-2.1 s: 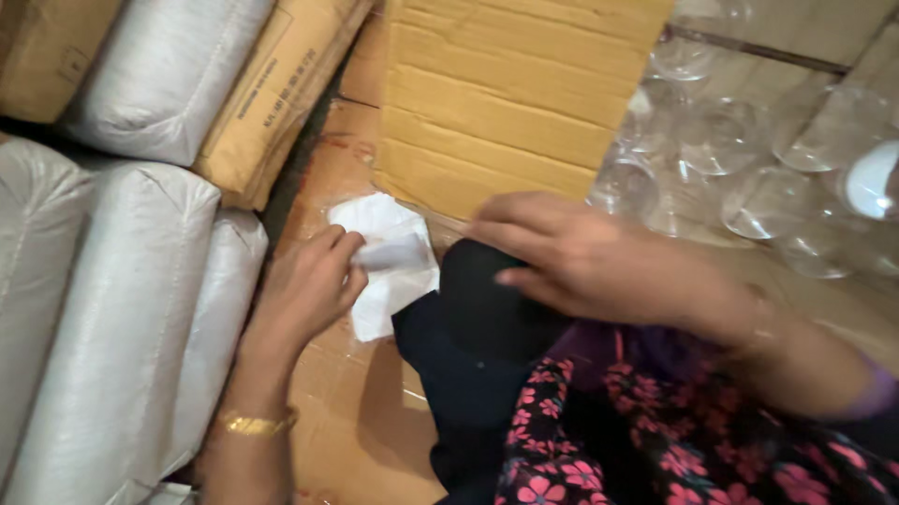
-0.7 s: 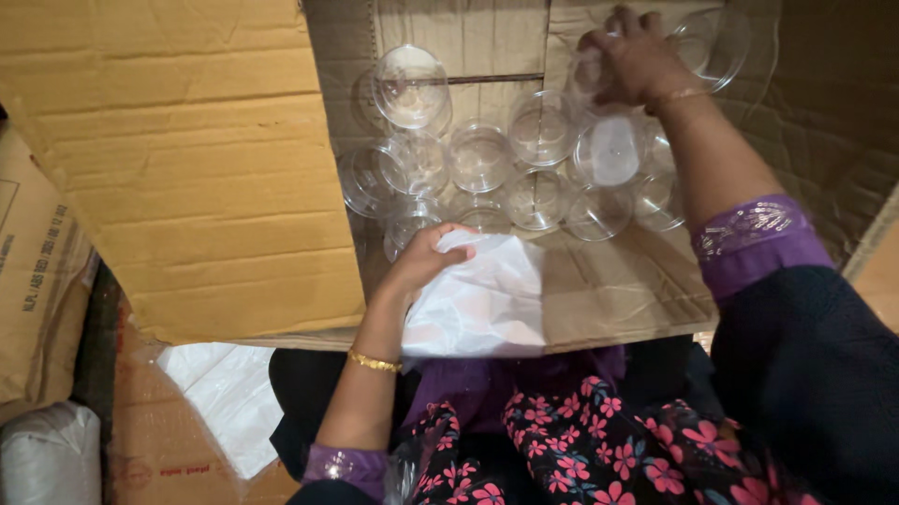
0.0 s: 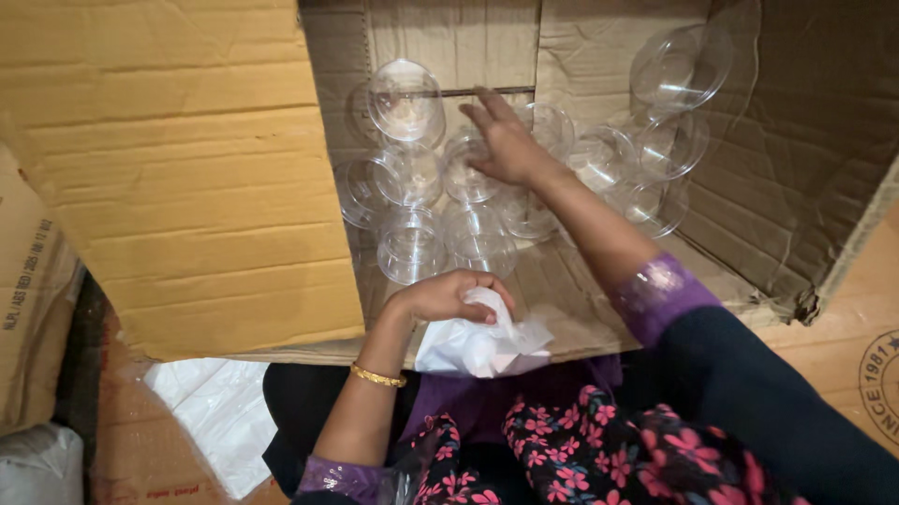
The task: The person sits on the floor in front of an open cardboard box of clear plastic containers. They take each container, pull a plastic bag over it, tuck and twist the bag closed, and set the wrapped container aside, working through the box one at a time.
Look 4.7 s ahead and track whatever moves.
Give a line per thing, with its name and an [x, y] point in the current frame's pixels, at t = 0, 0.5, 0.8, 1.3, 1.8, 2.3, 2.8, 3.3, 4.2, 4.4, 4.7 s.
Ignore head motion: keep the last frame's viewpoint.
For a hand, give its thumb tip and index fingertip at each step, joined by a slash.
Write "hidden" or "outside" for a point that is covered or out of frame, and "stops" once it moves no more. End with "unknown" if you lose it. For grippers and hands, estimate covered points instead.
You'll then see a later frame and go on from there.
bunch of white plastic bags: [480, 341] [485, 342] [481, 344] [476, 343] [476, 347] [477, 344] [477, 336] [445, 351] [472, 287] [482, 287] [493, 298]
clear plastic container: [677, 67] [677, 67] [677, 67] [658, 67] [601, 230] stops
clear plastic container: [475, 168] [521, 203] [553, 257] [532, 250] [532, 250] [532, 250] hidden hidden hidden hidden hidden
clear plastic container: [669, 143] [669, 143] [669, 143] [669, 143] [669, 143] [645, 149] [540, 267] [540, 267] hidden hidden hidden
clear plastic container: [406, 101] [406, 101] [406, 101] [406, 101] [406, 101] [406, 101] [406, 101] [474, 161] hidden hidden hidden
left hand: [491, 324]/[509, 308] [496, 326]/[513, 308] [491, 329]/[511, 312] [487, 324]/[505, 308] [488, 326]/[506, 310] [488, 323]/[506, 305] [481, 312]/[496, 292] [416, 344]/[376, 276] [462, 238]/[463, 230] [466, 232]/[469, 222] [482, 231]/[482, 232]
right hand: [469, 165]/[463, 107] [542, 216]/[542, 156] [565, 266]/[541, 226] [654, 91]/[694, 5] [627, 230]/[616, 198] [662, 168]/[674, 115] [450, 108]/[456, 66] [464, 201]/[464, 133] [505, 249]/[505, 245] [520, 245]/[519, 243] [527, 235]/[521, 231]

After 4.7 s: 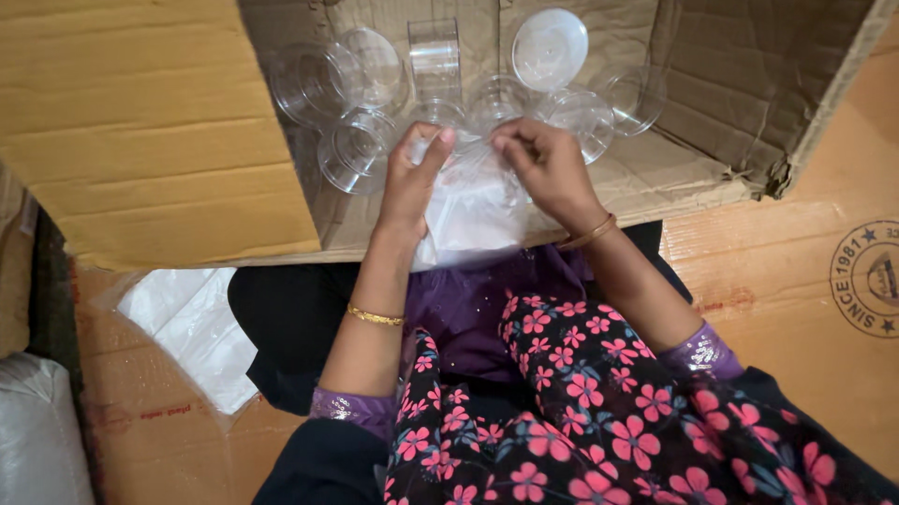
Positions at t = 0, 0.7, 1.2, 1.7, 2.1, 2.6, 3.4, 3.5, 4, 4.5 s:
bunch of white plastic bags: [468, 210] [450, 241] [497, 266] [502, 286] [477, 303] [539, 259] [542, 266] [534, 278] [432, 277] [434, 265]
clear plastic bag: hidden [528, 202] [620, 140] [623, 218] [577, 276] [770, 213] [890, 66] stops
clear plastic bag: hidden hidden hidden hidden hidden hidden hidden hidden [505, 235] [508, 145]
clear plastic container: [579, 123] [579, 123] [570, 207] [599, 240] [559, 270] [753, 219] [884, 71] stops
clear plastic container: hidden hidden hidden hidden hidden hidden [439, 162] [439, 162] [439, 162] [495, 186]
left hand: [452, 139]/[453, 141] [479, 168]/[461, 175] [514, 172]/[505, 170] [526, 210]/[542, 188] [532, 206]/[522, 219] [533, 171]/[558, 174] [544, 190]/[536, 201] [530, 198]/[530, 215] [429, 194]/[415, 203] [441, 163]/[450, 163]
right hand: [499, 139]/[493, 137] [617, 165]/[609, 164] [629, 200]/[629, 166] [625, 249]/[630, 228] [614, 236]/[581, 227] [809, 191]/[806, 197] [583, 203]/[580, 195] [589, 198]/[576, 201] [563, 175]/[559, 179] [543, 161]/[534, 141]

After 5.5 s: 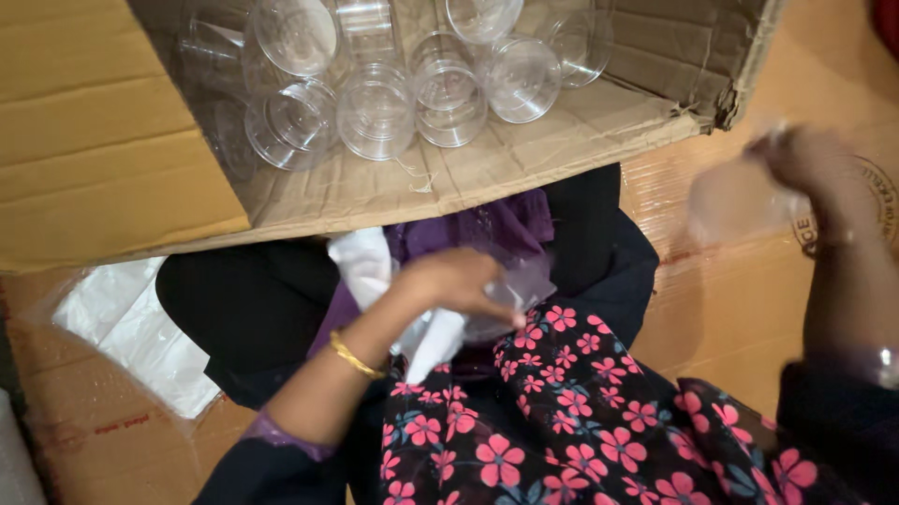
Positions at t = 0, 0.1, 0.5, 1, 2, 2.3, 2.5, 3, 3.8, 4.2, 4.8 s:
bunch of white plastic bags: [393, 302] [403, 297] [429, 276] [415, 298] [384, 329] [404, 265] [402, 245] [324, 278] [408, 262] [405, 270] [431, 210]
clear plastic bag: [740, 196] [786, 79] outside outside outside outside outside outside outside hidden hidden
clear plastic bag: [508, 288] [515, 282] [504, 212] [460, 209] [462, 225] [470, 205] [470, 180] [445, 220] [505, 191] [501, 197] [548, 152]
clear plastic container: [733, 202] [775, 87] outside outside outside outside outside outside outside hidden hidden
clear plastic container: hidden hidden [522, 77] [522, 77] [522, 77] [522, 77] [522, 77] [522, 77] [522, 77] [522, 77] [542, 123]
left hand: [513, 322]/[492, 292] [511, 303]/[499, 289] [452, 210]/[459, 211] [425, 232]/[424, 231] [392, 265]/[403, 251] [441, 167]/[443, 154] [411, 152]/[411, 146] [384, 192]/[391, 181] [464, 175]/[466, 169] [444, 182]/[449, 194] [487, 83]/[463, 84]
right hand: [756, 143]/[768, 145] [807, 66]/[820, 78] [552, 209]/[561, 120] [509, 156]/[514, 93] [471, 191]/[468, 187] [470, 175]/[461, 173] [492, 145]/[487, 141] [494, 190]/[487, 186] [515, 134]/[497, 123] [530, 150]/[520, 158] [594, 78]/[589, 77]

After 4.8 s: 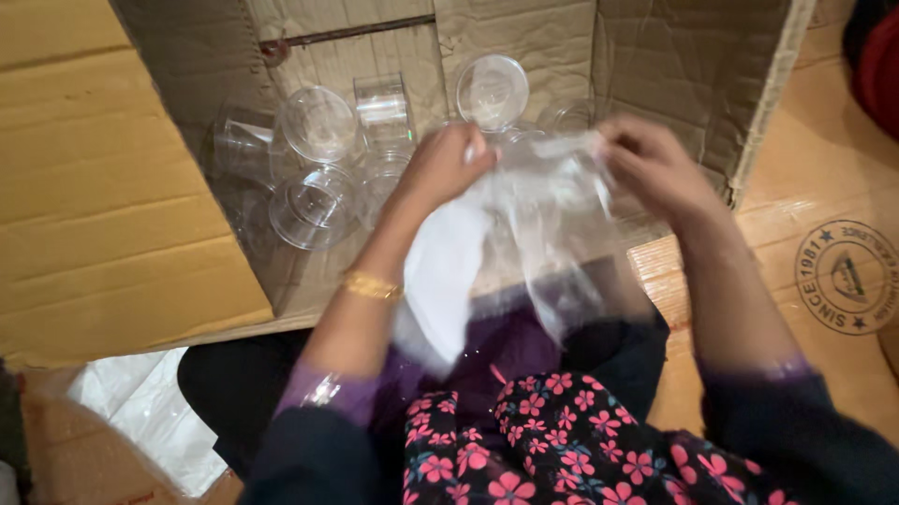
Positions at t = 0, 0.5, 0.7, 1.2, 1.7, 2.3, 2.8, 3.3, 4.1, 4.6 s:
bunch of white plastic bags: [442, 281] [468, 331] [477, 338] [479, 341] [512, 355] [522, 315] [534, 309] [474, 319] [456, 306] [456, 308]
clear plastic bag: [555, 224] [629, 264] [610, 309] [578, 345] [613, 340] [767, 254] hidden hidden hidden hidden
clear plastic bag: hidden hidden hidden hidden hidden hidden hidden [577, 262] [512, 275] [484, 275]
clear plastic container: [549, 211] [566, 247] [571, 283] [564, 352] [611, 348] [747, 269] hidden hidden hidden hidden
left hand: [496, 164]/[473, 163] [512, 195]/[512, 173] [520, 239]/[526, 234] [554, 238]/[542, 226] [561, 289]/[555, 279] [542, 207]/[551, 197] [558, 241]/[550, 183] [484, 256]/[471, 199] [464, 241]/[466, 234] [447, 243]/[448, 230]
right hand: [597, 158]/[592, 157] [625, 227]/[619, 218] [626, 252]/[618, 244] [611, 266]/[599, 265] [670, 230]/[647, 248] [775, 214]/[813, 205] [579, 259]/[563, 237] [570, 226]/[569, 218] [494, 252]/[484, 231] [476, 251]/[468, 239]

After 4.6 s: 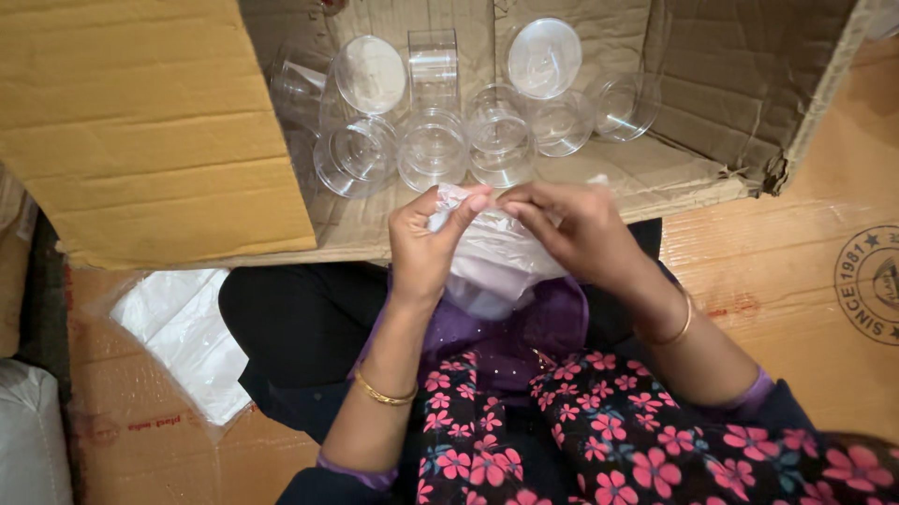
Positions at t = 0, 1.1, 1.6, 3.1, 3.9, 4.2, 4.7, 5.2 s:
bunch of white plastic bags: [485, 267] [406, 265] [452, 263] [514, 230] [494, 238] [481, 208] [407, 206] [377, 208]
clear plastic bag: [517, 236] [504, 207] [557, 126] hidden hidden hidden hidden hidden
clear plastic bag: hidden hidden hidden hidden [564, 200] [567, 137] [459, 156] [448, 169]
clear plastic container: [500, 149] hidden [538, 159] hidden hidden hidden hidden hidden
clear plastic container: [544, 59] [544, 59] [544, 59] [544, 59] [544, 59] [544, 59] [539, 84] [517, 60]
left hand: [483, 201]/[485, 189] [447, 141]/[444, 113] [482, 156]/[488, 149] [527, 143]/[541, 146] [496, 125]/[493, 143] [514, 86]/[496, 100] [458, 154]/[465, 145] [384, 177]/[382, 168]
right hand: [511, 211]/[504, 198] [568, 154]/[573, 134] [562, 154]/[555, 134] [648, 150]/[653, 124] [656, 153]/[643, 178] [638, 84]/[631, 84] [556, 88]/[568, 55] [562, 64]/[557, 36]

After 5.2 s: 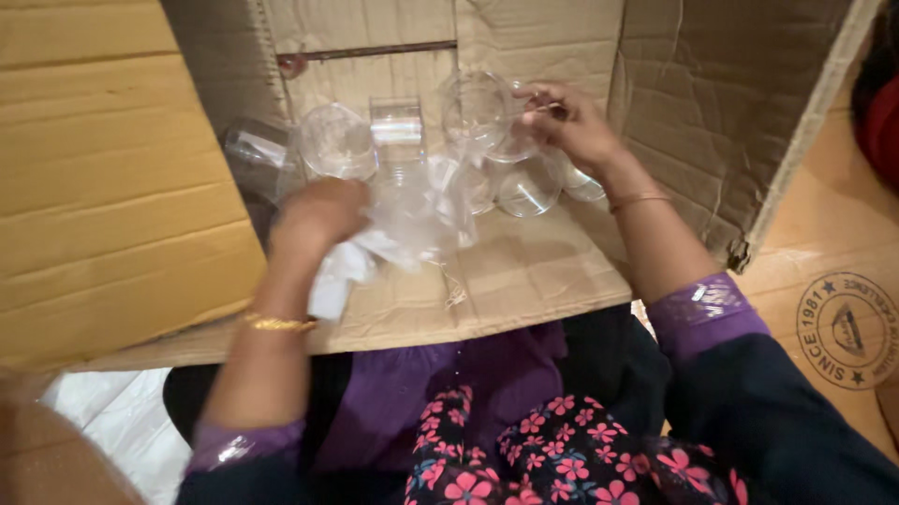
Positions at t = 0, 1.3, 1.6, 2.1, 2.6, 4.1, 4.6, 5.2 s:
bunch of white plastic bags: [344, 264] [325, 288] [325, 288] [325, 288] [311, 413] [398, 355] [377, 384] [454, 309]
clear plastic bag: [419, 217] [410, 284] [410, 284] [410, 284] outside [511, 330] [488, 341] [523, 185]
clear plastic container: [485, 115] [464, 188] [466, 194] [470, 203] [470, 176] [471, 208] [471, 208] [511, 224]
left hand: [352, 228]/[350, 218] [460, 246]/[419, 154] [465, 250]/[425, 153] [473, 258]/[434, 161] outside [423, 282]/[424, 293] [403, 328]/[389, 331] [457, 209]/[452, 194]
right hand: [529, 117]/[523, 90] [492, 207]/[491, 124] [490, 224]/[491, 132] [489, 236]/[487, 146] [476, 198]/[485, 123] [492, 264]/[500, 282] [577, 312]/[547, 316] [562, 215]/[546, 194]

